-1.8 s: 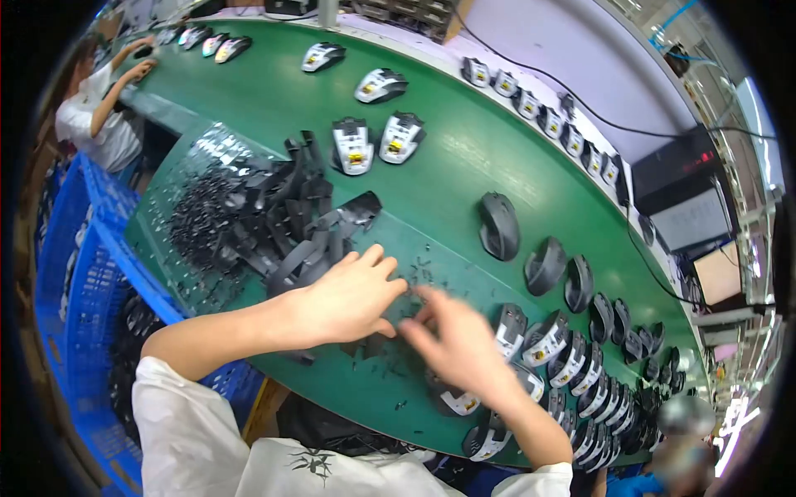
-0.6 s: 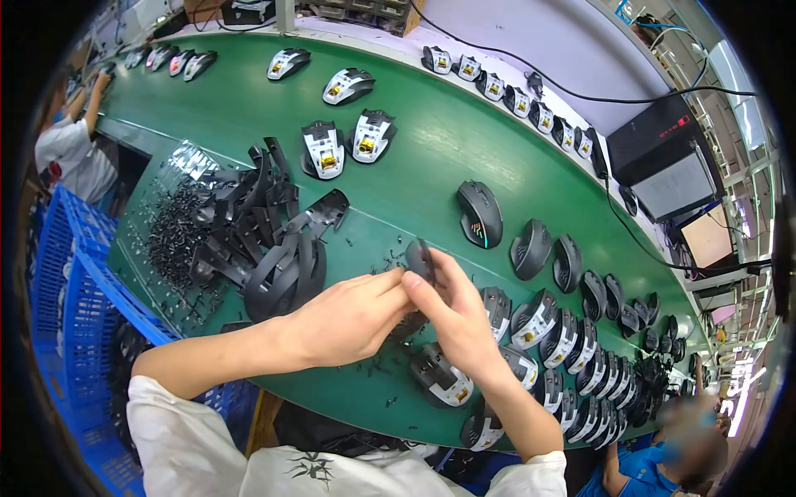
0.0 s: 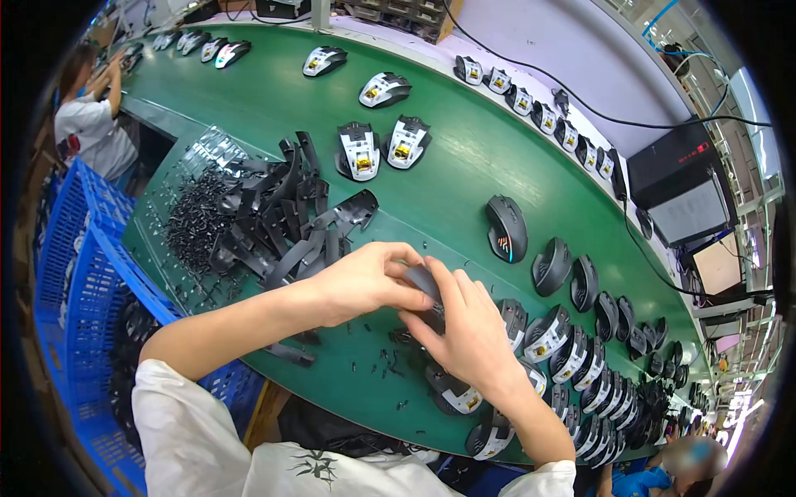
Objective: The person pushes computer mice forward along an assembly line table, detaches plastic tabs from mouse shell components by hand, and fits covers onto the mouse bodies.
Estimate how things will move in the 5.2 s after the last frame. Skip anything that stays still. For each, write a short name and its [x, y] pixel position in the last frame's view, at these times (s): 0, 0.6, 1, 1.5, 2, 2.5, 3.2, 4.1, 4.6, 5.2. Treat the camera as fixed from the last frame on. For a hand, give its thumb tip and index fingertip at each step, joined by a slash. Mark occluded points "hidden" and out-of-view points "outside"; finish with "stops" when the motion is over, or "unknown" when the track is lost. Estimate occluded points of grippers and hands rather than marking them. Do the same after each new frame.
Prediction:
black mouse top cover: [425, 296] [438, 141] [407, 139] [412, 154] [416, 159] [435, 178] [408, 223] [435, 254] [447, 238] [478, 212]
black and white mouse body: [407, 142] [407, 142] [407, 142] [405, 168] [409, 172] [425, 194] [390, 236] [425, 263] [444, 245] [477, 216]
left hand: [430, 287]/[428, 279] [407, 307]/[408, 298] [393, 290]/[389, 283] [385, 261]/[380, 259] [378, 255]/[375, 247] [390, 212]/[388, 190] [414, 240]/[421, 221] [429, 284]/[443, 255] [421, 234]/[415, 213] [416, 257]/[427, 199]
right hand: [415, 310]/[432, 261] [428, 137]/[449, 138] [390, 134]/[426, 137] [397, 148]/[436, 145] [406, 171]/[441, 149] [428, 195]/[455, 169] [412, 267]/[435, 197] [462, 298]/[462, 259] [433, 260]/[459, 213] [467, 221]/[493, 194]

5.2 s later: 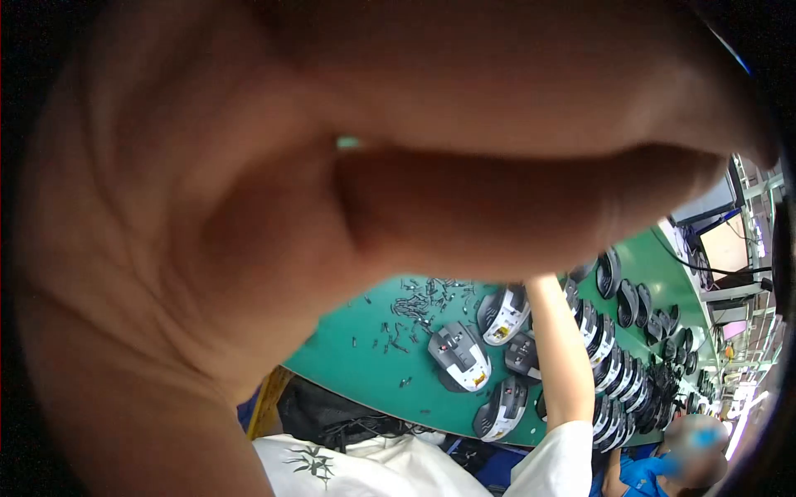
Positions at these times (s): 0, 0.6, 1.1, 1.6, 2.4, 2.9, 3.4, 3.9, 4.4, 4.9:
black mouse top cover: [483, 181] [505, 164] stops
black and white mouse body: [482, 186] [503, 167] stops
black mouse top cover: hidden hidden [365, 131] [406, 191] [406, 238] [393, 194] [398, 137] [399, 132] [377, 151] [380, 165]
black and white mouse body: [387, 138] [387, 138] [387, 138] [387, 138] [387, 138] [387, 138] [402, 147] [406, 141] [391, 168] [394, 185]
left hand: [421, 222]/[432, 161] [337, 181]/[343, 110] [337, 154]/[351, 163] [412, 200]/[416, 180] [393, 237]/[399, 202] [379, 191]/[380, 185] [365, 180]/[376, 185] [361, 167]/[370, 167] [370, 165]/[386, 156] [386, 202]/[386, 153]
right hand: [475, 194]/[501, 167] [440, 159]/[458, 148] [385, 158]/[386, 122] [422, 197]/[426, 176] [407, 220]/[398, 228] [409, 224]/[419, 196] [396, 139]/[429, 132] [407, 155]/[433, 131] [424, 189]/[423, 167] [450, 179]/[426, 183]

